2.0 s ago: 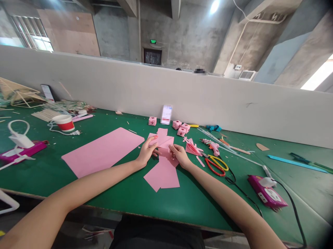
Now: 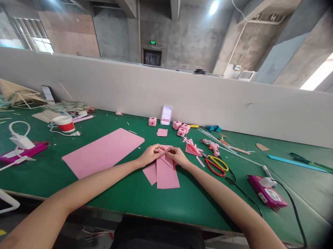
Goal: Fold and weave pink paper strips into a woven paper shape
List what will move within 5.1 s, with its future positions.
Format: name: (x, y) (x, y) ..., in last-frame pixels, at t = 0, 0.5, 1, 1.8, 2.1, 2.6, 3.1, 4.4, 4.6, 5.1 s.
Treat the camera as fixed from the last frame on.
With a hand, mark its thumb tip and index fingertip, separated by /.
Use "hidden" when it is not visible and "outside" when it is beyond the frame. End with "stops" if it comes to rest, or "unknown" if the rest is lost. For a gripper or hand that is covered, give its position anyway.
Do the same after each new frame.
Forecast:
folded pink paper strip: (165, 167) (165, 168) (161, 169) (160, 171) (158, 171) (159, 165) (163, 169) (161, 168) stops
left hand: (165, 153)/(164, 151) (165, 155)/(165, 151) (163, 154)/(165, 148) (163, 154)/(165, 148) (164, 154)/(165, 149) (160, 147)/(160, 143) (162, 155)/(165, 149) (163, 152)/(165, 148) (163, 153)/(166, 147) (162, 151)/(165, 146)

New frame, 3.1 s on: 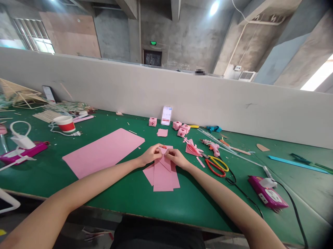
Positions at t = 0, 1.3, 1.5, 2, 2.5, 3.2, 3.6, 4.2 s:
left hand: (162, 156)/(166, 149) (163, 152)/(165, 148) (163, 154)/(166, 148) (162, 151)/(165, 146) (162, 150)/(164, 144) (162, 149)/(162, 141) stops

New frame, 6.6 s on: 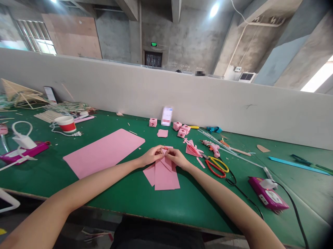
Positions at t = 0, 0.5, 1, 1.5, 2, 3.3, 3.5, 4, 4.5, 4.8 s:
folded pink paper strip: (164, 169) (163, 170) (161, 170) (164, 166) (160, 165) (167, 163) (160, 164) (158, 164) stops
left hand: (166, 155)/(168, 150) (163, 155)/(166, 149) (162, 153)/(165, 148) (162, 151)/(163, 147) (164, 151)/(165, 146) (164, 151)/(165, 147) (165, 151)/(165, 147) (163, 147)/(162, 146) (164, 149)/(162, 145) (164, 151)/(162, 144)
right hand: (165, 155)/(167, 157) (166, 156)/(167, 158) (168, 154)/(169, 156) (167, 149)/(165, 151) (166, 151)/(166, 151) (171, 146)/(171, 149) (171, 145)/(171, 148) (177, 140)/(169, 146) (170, 148)/(170, 144) (171, 148)/(174, 141)

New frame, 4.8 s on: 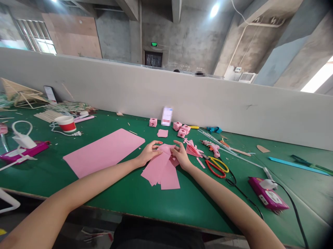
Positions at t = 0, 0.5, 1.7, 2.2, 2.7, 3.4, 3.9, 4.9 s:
left hand: (164, 151)/(162, 144) (163, 148)/(159, 142) (161, 144)/(160, 141) (162, 146)/(162, 145) (162, 146)/(161, 146) (163, 148)/(160, 145) stops
right hand: (171, 148)/(173, 141) (166, 151)/(167, 143) (164, 154)/(165, 146) (164, 154)/(163, 148) (166, 151)/(165, 150) (167, 149)/(167, 153) (167, 150)/(167, 153) (170, 150)/(170, 153)

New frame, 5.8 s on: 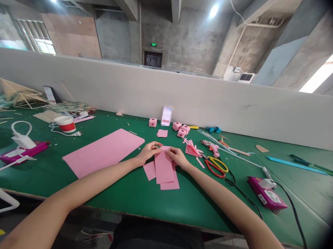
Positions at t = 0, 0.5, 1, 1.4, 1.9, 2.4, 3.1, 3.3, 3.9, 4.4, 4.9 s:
folded pink paper strip: (164, 165) (168, 165) (168, 162) (167, 165) (172, 170) (170, 170) (163, 171) (161, 171) (157, 169) (155, 166) (157, 170)
left hand: (162, 150)/(162, 147) (160, 152)/(162, 147) (160, 148)/(160, 145) (163, 150)/(162, 146) (166, 155)/(165, 150) (166, 156)/(167, 150) (165, 155)/(166, 150) (165, 156)/(166, 149) (163, 153)/(163, 146) (160, 150)/(162, 146) (165, 154)/(165, 149)
right hand: (166, 150)/(167, 155) (168, 149)/(169, 154) (172, 147)/(173, 151) (167, 151)/(166, 151) (166, 156)/(164, 155) (166, 156)/(164, 154) (167, 157)/(163, 154) (167, 157)/(163, 155) (168, 157)/(163, 153) (168, 155)/(164, 152) (166, 157)/(164, 154)

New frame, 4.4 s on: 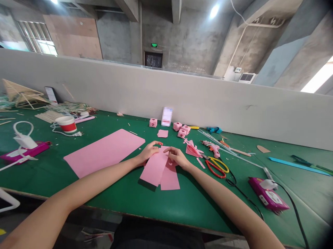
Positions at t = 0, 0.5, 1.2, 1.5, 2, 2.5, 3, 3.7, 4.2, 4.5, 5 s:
folded pink paper strip: (156, 167) (158, 170) (155, 168) (158, 165) (157, 168) (168, 170) (170, 163) (164, 156) (164, 152) (162, 150) (160, 145)
left hand: (160, 150)/(162, 146) (166, 154)/(166, 149) (161, 150)/(162, 146) (161, 149)/(162, 146) (163, 151)/(164, 147) (161, 157)/(165, 151) (161, 156)/(165, 150) (165, 159)/(164, 140) (165, 152)/(162, 141) (164, 148)/(163, 147) (154, 138)/(157, 146)
right hand: (169, 155)/(164, 152) (167, 157)/(165, 154) (168, 157)/(165, 154) (169, 151)/(167, 154) (165, 154)/(167, 159) (165, 153)/(169, 159) (172, 148)/(176, 153) (173, 144)/(175, 149) (169, 148)/(171, 152) (168, 148)/(168, 150) (164, 154)/(164, 152)

